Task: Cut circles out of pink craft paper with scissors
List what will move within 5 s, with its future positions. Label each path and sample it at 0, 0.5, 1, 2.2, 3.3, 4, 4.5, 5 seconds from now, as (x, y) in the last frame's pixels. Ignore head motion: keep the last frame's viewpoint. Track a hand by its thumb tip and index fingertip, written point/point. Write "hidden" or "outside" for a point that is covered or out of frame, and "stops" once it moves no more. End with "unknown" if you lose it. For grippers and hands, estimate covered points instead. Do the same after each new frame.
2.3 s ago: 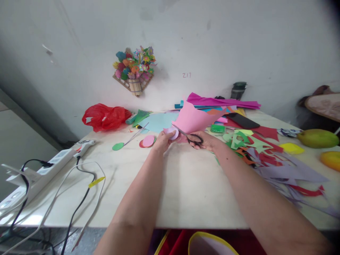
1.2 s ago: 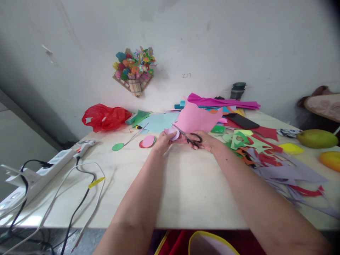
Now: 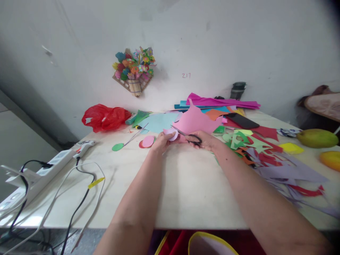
black-handled scissors: (188, 136) (187, 137) (188, 137) (189, 138) (192, 140) (194, 135) (187, 141) (188, 144)
large pink paper sheet: (195, 122) (195, 123) (196, 125) (199, 126) (201, 128) (206, 131) stops
lilac circle template with small pink paper piece: (172, 135) (172, 135) (173, 135) (174, 136) (174, 138) (174, 136) (176, 136) (180, 139)
left hand: (177, 133)/(176, 133) (176, 134)/(175, 133) (176, 134)/(175, 133) (180, 137)/(177, 137) (180, 139)/(177, 141) (179, 136)/(177, 137) (182, 137)/(180, 137) (186, 142)/(182, 141)
right hand: (184, 139)/(190, 142) (183, 139)/(189, 142) (183, 139)/(189, 143) (184, 141)/(190, 144) (190, 142)/(193, 145) (192, 138)/(193, 138) (189, 138)/(186, 138) (183, 137)/(185, 139)

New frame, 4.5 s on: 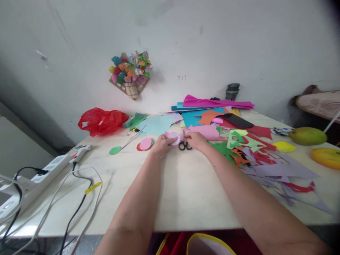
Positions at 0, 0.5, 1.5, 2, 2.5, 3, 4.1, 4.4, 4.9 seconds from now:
black-handled scissors: (184, 142) (184, 145) (184, 145) (184, 145) (180, 145) hidden (187, 142) (182, 144) (178, 145)
large pink paper sheet: (204, 132) (204, 132) (204, 132) (204, 132) (204, 132) (204, 132) (208, 138) (206, 143) (209, 149)
lilac circle template with small pink paper piece: (173, 138) (177, 141) (177, 135) (175, 134) (173, 135) (170, 136) (171, 137) (170, 136) (167, 135)
left hand: (179, 139)/(177, 139) (183, 143)/(180, 143) (180, 134)/(178, 134) (177, 134)/(175, 133) (176, 135)/(175, 135) (172, 134)/(172, 134) (173, 136)/(172, 135) (172, 135)/(172, 134) (168, 134)/(168, 133)
right hand: (187, 140)/(183, 140) (181, 139)/(182, 140) (182, 134)/(182, 136) (183, 134)/(183, 137) (181, 143)/(185, 142) unknown

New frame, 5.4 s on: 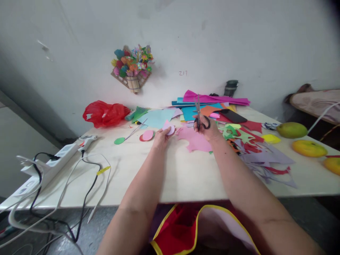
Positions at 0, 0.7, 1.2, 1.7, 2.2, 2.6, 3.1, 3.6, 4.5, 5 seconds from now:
black-handled scissors: (199, 119) (183, 134) stops
right hand: (198, 115)/(193, 119) (179, 136)/(181, 137) (177, 136)/(180, 137) (177, 136)/(180, 138) (178, 135)/(180, 138) (179, 136)/(180, 138) (178, 137)/(179, 137) (178, 136)/(179, 138) (179, 139)/(180, 139) (182, 136)/(182, 137)

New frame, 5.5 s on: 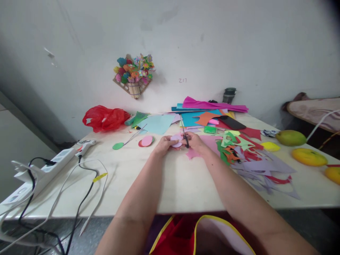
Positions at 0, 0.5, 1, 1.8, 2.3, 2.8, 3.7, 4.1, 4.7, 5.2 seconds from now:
lilac circle template with small pink paper piece: (177, 140) (178, 140) (178, 137) (178, 135) (174, 134) stops
left hand: (180, 142)/(180, 141) (183, 141)/(180, 141) (181, 136)/(180, 138) (181, 135)/(181, 138) (178, 133)/(176, 136) (175, 132)/(174, 134) stops
right hand: (179, 142)/(182, 136) (182, 141)/(182, 136) (182, 136)/(183, 131) (183, 135)/(184, 130) (183, 136)/(184, 132) (181, 139)/(183, 143) stops

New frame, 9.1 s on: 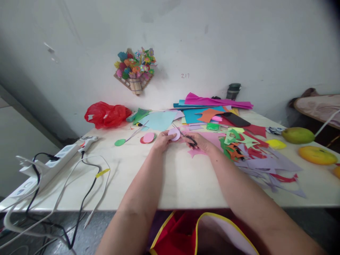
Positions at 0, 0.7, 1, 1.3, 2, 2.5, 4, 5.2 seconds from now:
black-handled scissors: (187, 137) (187, 137) (187, 137) (186, 138) (187, 140) (187, 140) (187, 138) (189, 129)
left hand: (178, 135)/(177, 134) (177, 135)/(177, 134) (177, 135)/(176, 135) (175, 136)/(175, 136) (175, 139)/(175, 137) (175, 139)/(175, 137) (175, 140)/(174, 137) (185, 132)/(183, 132)

